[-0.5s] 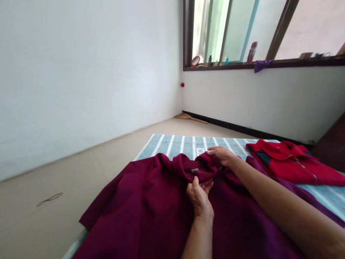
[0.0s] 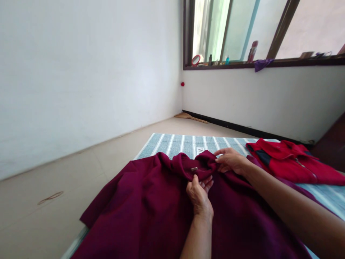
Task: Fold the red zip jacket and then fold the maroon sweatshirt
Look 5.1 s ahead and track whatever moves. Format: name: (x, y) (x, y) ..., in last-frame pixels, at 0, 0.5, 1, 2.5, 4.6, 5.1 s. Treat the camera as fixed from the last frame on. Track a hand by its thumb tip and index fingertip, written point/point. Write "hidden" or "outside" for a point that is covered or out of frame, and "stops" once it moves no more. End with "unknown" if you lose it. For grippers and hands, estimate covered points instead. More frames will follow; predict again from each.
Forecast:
left hand: (196, 176)/(199, 175) (196, 175)/(200, 174) (197, 169)/(201, 169) (211, 176)/(209, 175) unknown
right hand: (215, 162)/(212, 156) (222, 161)/(212, 152) (216, 161)/(211, 160) (209, 149)/(208, 147) (144, 157)/(145, 160) (147, 161)/(148, 155)

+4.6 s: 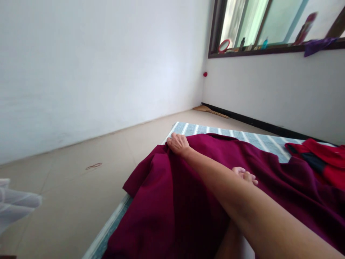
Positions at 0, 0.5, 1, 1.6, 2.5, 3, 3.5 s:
maroon sweatshirt: (208, 205) (212, 203) (212, 194) (208, 190) (210, 188) (211, 187) (213, 185)
right hand: (171, 140)/(170, 143) (173, 144)/(174, 139) (212, 137)/(213, 139) (272, 154)/(272, 155) unknown

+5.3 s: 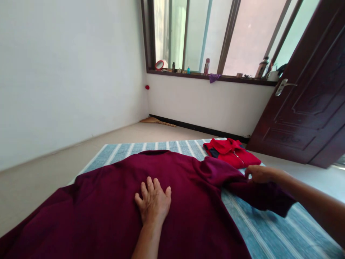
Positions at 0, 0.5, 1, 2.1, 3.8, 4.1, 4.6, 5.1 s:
right hand: (252, 182)/(246, 177) (264, 163)/(258, 155) (252, 176)/(250, 173) (269, 157)/(272, 160) unknown

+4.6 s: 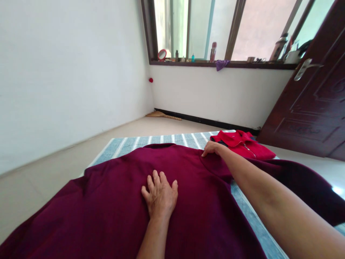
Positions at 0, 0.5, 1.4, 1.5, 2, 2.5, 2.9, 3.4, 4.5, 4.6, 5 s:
maroon sweatshirt: (155, 208) (156, 210) (157, 234) stops
left hand: (172, 182)/(161, 173) (172, 181)/(161, 173) (173, 183)/(161, 174) (173, 183)/(162, 174) (168, 184)/(162, 176) (147, 185)/(147, 175) (143, 180)/(147, 175) (124, 199)/(128, 188) (127, 188)/(123, 182) (131, 185)/(127, 178) (128, 185)/(127, 182)
right hand: (201, 151)/(203, 151) (199, 154)/(200, 153) (195, 163)/(194, 160) (194, 165)/(194, 163) (173, 184)/(167, 182) (160, 196)/(155, 190) (159, 202)/(154, 195) (157, 204)/(153, 198) stops

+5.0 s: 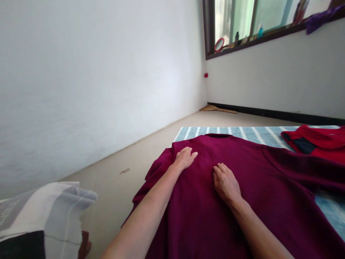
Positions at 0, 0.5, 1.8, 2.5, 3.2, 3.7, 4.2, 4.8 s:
maroon sweatshirt: (221, 198) (220, 208) (217, 203) (212, 200) (208, 196) (205, 193) (208, 193) (209, 195)
left hand: (196, 153)/(194, 152) (159, 187)/(153, 176) (166, 139)/(168, 138) (113, 145)/(114, 145) unknown

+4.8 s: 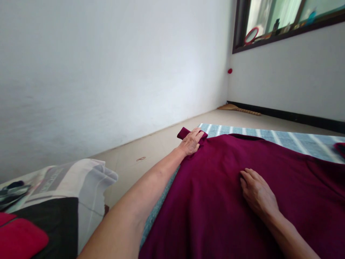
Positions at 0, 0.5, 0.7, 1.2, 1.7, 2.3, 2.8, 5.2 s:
maroon sweatshirt: (234, 198) (234, 198) (234, 199) (234, 203) (244, 214) (264, 249) (270, 258) outside
left hand: (198, 146)/(205, 135) (189, 149)/(192, 140) (185, 152)/(183, 153) (186, 164)/(183, 164) (189, 167)/(183, 170) (175, 227)/(170, 223) outside outside

